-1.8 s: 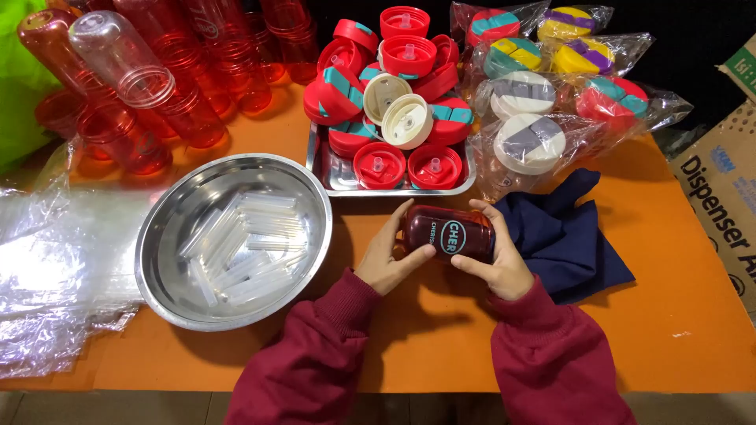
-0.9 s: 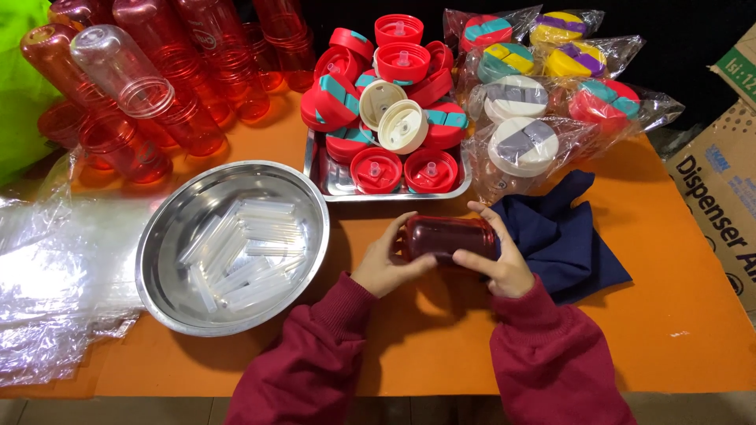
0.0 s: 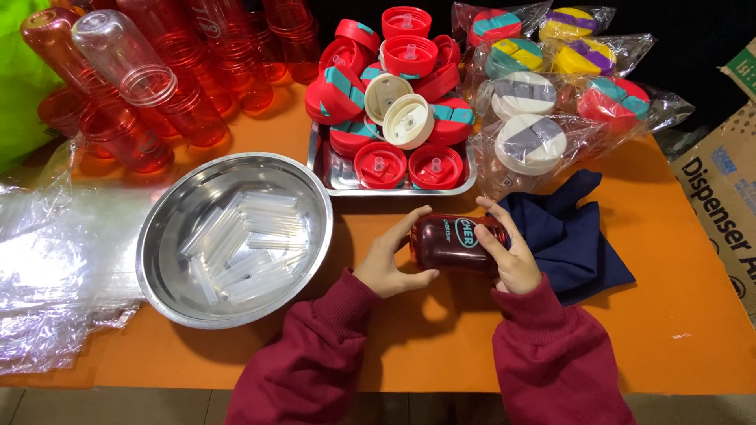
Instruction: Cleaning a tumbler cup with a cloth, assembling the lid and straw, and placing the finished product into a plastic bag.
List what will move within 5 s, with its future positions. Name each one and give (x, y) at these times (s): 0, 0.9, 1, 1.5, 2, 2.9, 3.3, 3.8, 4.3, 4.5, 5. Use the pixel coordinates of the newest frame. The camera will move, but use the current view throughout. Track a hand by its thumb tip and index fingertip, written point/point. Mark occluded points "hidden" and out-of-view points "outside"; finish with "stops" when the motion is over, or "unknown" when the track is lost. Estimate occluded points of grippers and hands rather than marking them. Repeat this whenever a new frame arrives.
translucent red tumbler cup: (458, 243) (450, 246) (446, 238) (452, 255) (446, 254) (452, 254) (448, 259) (407, 221) (414, 235) (405, 228) (396, 229)
navy blue cloth: (561, 241) (561, 241) (561, 241) (561, 241) (561, 241) (561, 241) (561, 241) (537, 231) (540, 241) stops
left hand: (438, 276)/(431, 206) (447, 278)/(425, 202) (437, 254)/(413, 198) (448, 289)/(437, 216) (438, 289)/(425, 225) (439, 289)/(433, 217) (436, 300)/(435, 232) (417, 238)/(382, 203) (408, 227)/(417, 205) (397, 226)/(409, 211) (388, 224)/(400, 215)
right hand: (475, 229)/(480, 199) (463, 242)/(477, 196) (456, 261)/(474, 197) (467, 234)/(470, 200) (462, 251)/(471, 200) (469, 233)/(471, 203) (450, 274)/(459, 211) (535, 213)/(550, 193) (441, 252)/(428, 214) (426, 264)/(406, 231) (415, 268)/(398, 237)

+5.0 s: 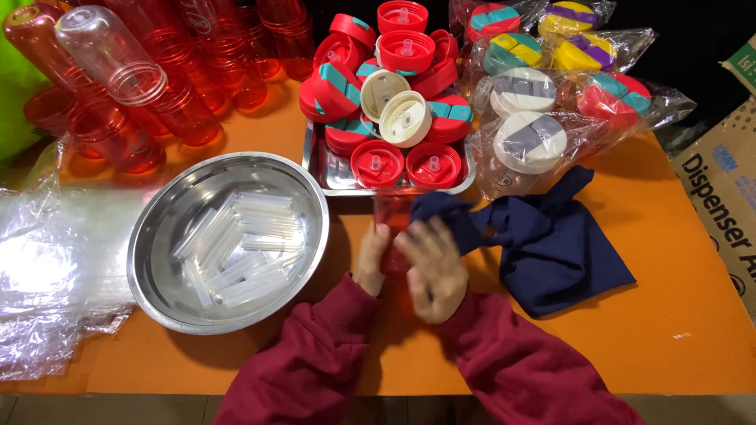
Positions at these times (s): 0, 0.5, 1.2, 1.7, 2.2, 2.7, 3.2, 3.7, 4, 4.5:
translucent red tumbler cup: (395, 230) (406, 233) (414, 235) (419, 244) (393, 235) (385, 233) (398, 257) (400, 259) (377, 232) (418, 242)
left hand: (386, 225)/(399, 216) (392, 222)/(391, 198) (407, 232)/(407, 211) (427, 268)/(421, 226) (392, 224)/(399, 195) (370, 208)/(371, 193) (405, 238)/(409, 228) (378, 233)/(392, 202) (353, 212)/(382, 199) (426, 266)/(405, 205)
right hand: (415, 270)/(397, 239) (418, 272)/(436, 232) (420, 265)/(424, 229) (465, 227)/(456, 192) (407, 280)/(405, 255) (415, 273)/(406, 240) (428, 277)/(433, 230) (446, 266)/(431, 233) (398, 287)/(396, 262) (465, 255)/(470, 231)

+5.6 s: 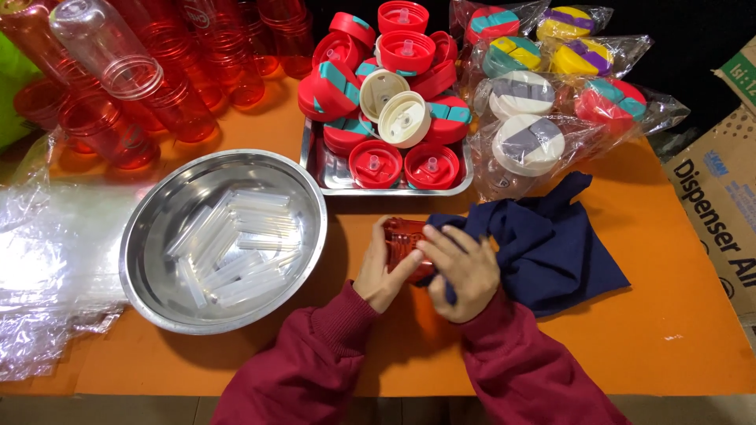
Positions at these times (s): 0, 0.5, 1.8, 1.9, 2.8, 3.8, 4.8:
translucent red tumbler cup: (413, 248) (430, 253) (423, 255) (423, 262) (443, 249) (436, 252) (371, 209)
left hand: (422, 253)/(396, 217) (418, 251)/(410, 221) (425, 268)/(404, 222) (432, 286)/(408, 226) (434, 269)/(427, 231) (439, 272)/(439, 234) (367, 210)/(366, 197)
right hand: (437, 272)/(417, 243) (486, 254)/(465, 215) (450, 245)/(440, 228) (439, 234)/(443, 238) (480, 267)/(492, 217) (471, 264)/(495, 225) (466, 253)/(468, 218)

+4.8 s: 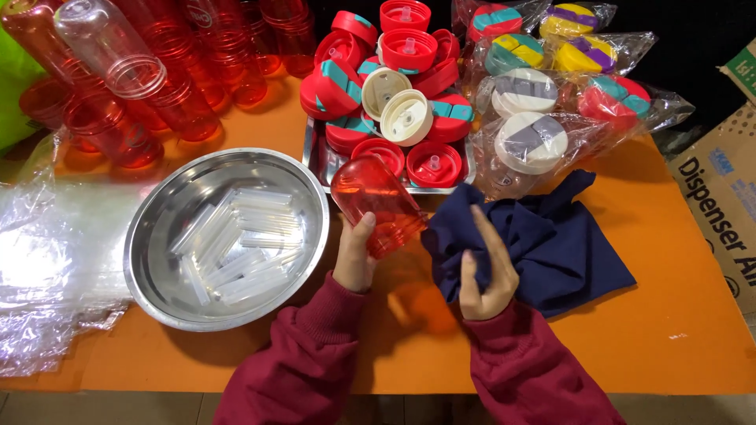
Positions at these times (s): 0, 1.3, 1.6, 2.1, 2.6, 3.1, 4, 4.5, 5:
translucent red tumbler cup: (377, 205) (384, 219) (370, 221) (359, 208) stops
navy blue cloth: (532, 246) (563, 250) (566, 251) (566, 250) (574, 251) (579, 252) (565, 249) stops
red lid with teal flap: (433, 165) (433, 165) (433, 165) (433, 165) (433, 163) (453, 164) (466, 255) (458, 249) (467, 235)
left hand: (373, 206)/(372, 194) (352, 195)/(394, 215) (337, 199)/(374, 207) (401, 257)/(423, 244) (450, 188)/(440, 190) (461, 177)/(449, 180) (458, 260)/(459, 265) (440, 247)/(445, 260) (450, 249)/(457, 232)
right hand: (471, 250)/(475, 215) (471, 239)/(481, 211) (474, 237)/(481, 219) (472, 237)/(478, 216) (505, 216)/(504, 213) (522, 211)/(522, 206) (501, 233)/(476, 208) (490, 225)/(453, 208) (468, 251)/(492, 210)

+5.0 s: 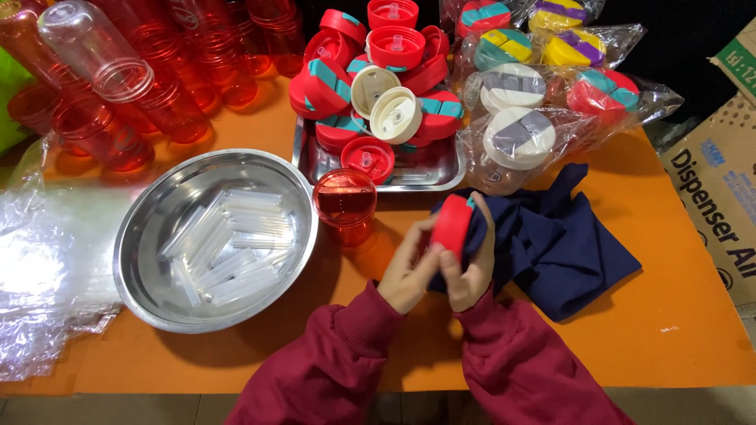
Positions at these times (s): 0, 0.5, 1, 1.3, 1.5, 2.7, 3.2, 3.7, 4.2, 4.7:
navy blue cloth: (546, 242) (541, 241) (539, 240) (540, 240) (540, 240) (541, 242) (538, 238) (536, 241) (539, 240) (528, 240)
red lid with teal flap: (452, 230) (435, 248) (425, 267) (441, 253) (440, 255) (439, 256) (436, 262) (422, 230) (428, 245) (417, 215)
left hand: (437, 246)/(444, 228) (435, 243)/(438, 243) (447, 273)/(439, 262) (442, 276)/(426, 268) (444, 278)/(429, 269) (432, 272)/(419, 268) (439, 278)/(434, 270) (414, 238)/(409, 238) (445, 252)/(436, 219) (418, 235)/(406, 217)
right hand: (455, 246)/(478, 204) (453, 249)/(439, 208) (440, 269)/(421, 242) (471, 224)/(447, 199) (473, 234)/(448, 212) (477, 236)/(435, 228) (462, 252)/(433, 228) (419, 251)/(445, 219) (432, 275)/(436, 220) (437, 259)/(479, 204)

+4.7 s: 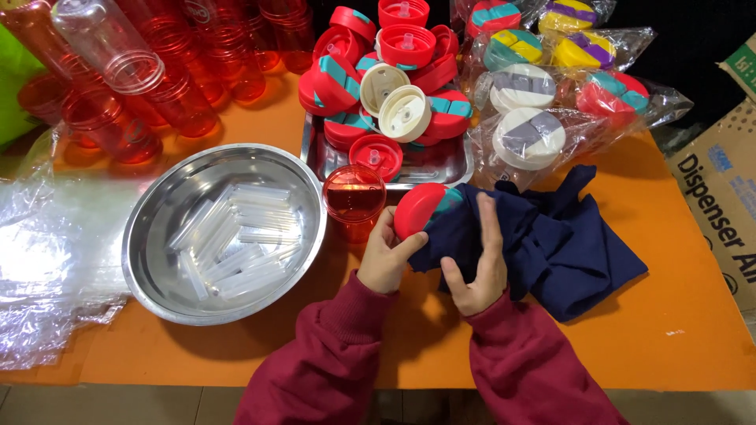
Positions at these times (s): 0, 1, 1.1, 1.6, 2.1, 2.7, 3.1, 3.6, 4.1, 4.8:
red lid with teal flap: (425, 213) (429, 232) (427, 235) (439, 236) (441, 235) (431, 229) (421, 210) (421, 243) (443, 247) (446, 241)
left hand: (425, 233)/(414, 215) (424, 232)/(435, 226) (427, 231)/(437, 230) (425, 233)/(441, 199) (422, 238)/(435, 204) (412, 233)/(426, 201) (401, 222)/(415, 192) (417, 235)/(434, 214) (425, 235)/(441, 209) (452, 257)/(442, 219)
right hand: (445, 256)/(489, 203) (461, 253)/(453, 214) (450, 258)/(442, 219) (464, 251)/(461, 210) (471, 253)/(469, 213) (464, 254)/(462, 216) (436, 276)/(424, 240) (445, 270)/(434, 231) (477, 250)/(470, 210) (479, 250)/(468, 212)

